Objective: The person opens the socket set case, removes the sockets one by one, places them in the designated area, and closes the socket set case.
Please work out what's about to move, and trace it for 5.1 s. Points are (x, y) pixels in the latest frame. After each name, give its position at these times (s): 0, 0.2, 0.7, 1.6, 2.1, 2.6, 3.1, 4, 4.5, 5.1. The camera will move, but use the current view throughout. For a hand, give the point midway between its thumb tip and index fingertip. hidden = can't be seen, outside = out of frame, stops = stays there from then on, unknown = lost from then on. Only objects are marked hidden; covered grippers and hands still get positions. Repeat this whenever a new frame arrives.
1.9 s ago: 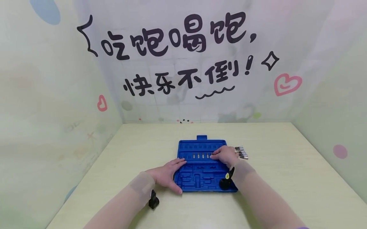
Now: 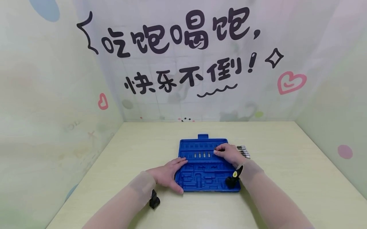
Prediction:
small silver bit socket: (216, 149) (216, 149) (220, 147) (242, 153) (245, 160) stops
right hand: (209, 152) (210, 150) (215, 149) (238, 155) (241, 159) (241, 159) (238, 155) (213, 145) (206, 151) (205, 155)

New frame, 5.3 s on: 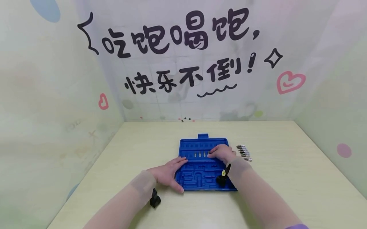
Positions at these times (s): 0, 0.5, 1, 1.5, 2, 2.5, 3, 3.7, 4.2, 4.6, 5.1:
small silver bit socket: (209, 155) (209, 154) (208, 154) (208, 153) (209, 152) (210, 148) (208, 149) (222, 152) (237, 154) (246, 159) (246, 160)
right hand: (204, 155) (204, 155) (204, 154) (204, 155) (203, 155) (204, 150) (204, 151) (218, 153) (233, 155) (241, 161) (242, 162)

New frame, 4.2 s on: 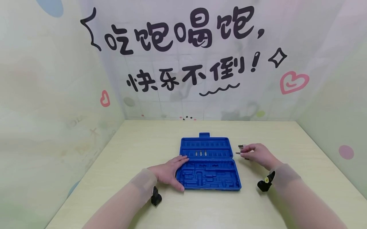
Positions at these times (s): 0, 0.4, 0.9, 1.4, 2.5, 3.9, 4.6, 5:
small silver bit socket: (239, 153) (248, 159) (248, 160) (248, 159) hidden (249, 160) stops
right hand: (235, 154) (243, 161) (244, 161) (244, 159) (203, 147) (201, 154) stops

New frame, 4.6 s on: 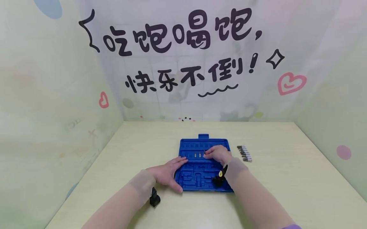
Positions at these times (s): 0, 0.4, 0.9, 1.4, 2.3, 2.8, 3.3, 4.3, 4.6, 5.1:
small silver bit socket: (205, 153) (205, 153) (204, 150) (208, 146) (241, 156) (247, 163) (248, 163) hidden hidden (249, 163)
right hand: (199, 155) (199, 155) (199, 152) (204, 149) (236, 157) (243, 164) (244, 164) (219, 147) (202, 147) (195, 155)

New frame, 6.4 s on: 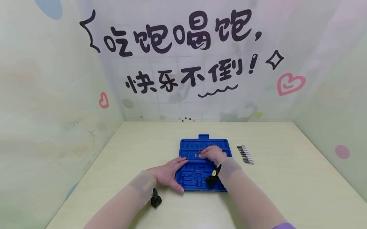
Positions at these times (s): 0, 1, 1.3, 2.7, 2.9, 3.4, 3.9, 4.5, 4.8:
small silver bit socket: (200, 153) (200, 149) (201, 146) (241, 155) (247, 158) (249, 165) stops
right hand: (195, 155) (195, 150) (196, 148) (237, 157) (242, 161) (245, 165) (244, 165) (231, 152) (215, 147)

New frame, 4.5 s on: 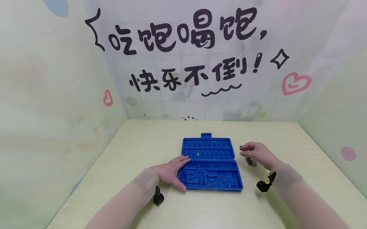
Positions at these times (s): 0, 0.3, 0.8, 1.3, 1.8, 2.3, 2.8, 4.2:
small silver bit socket: (198, 154) (198, 154) (198, 154) (198, 154) (198, 154) (199, 153) (199, 152) (201, 146)
right hand: (234, 151) (218, 146) (198, 146) (193, 154) (193, 154) (194, 152) (193, 153) (197, 148)

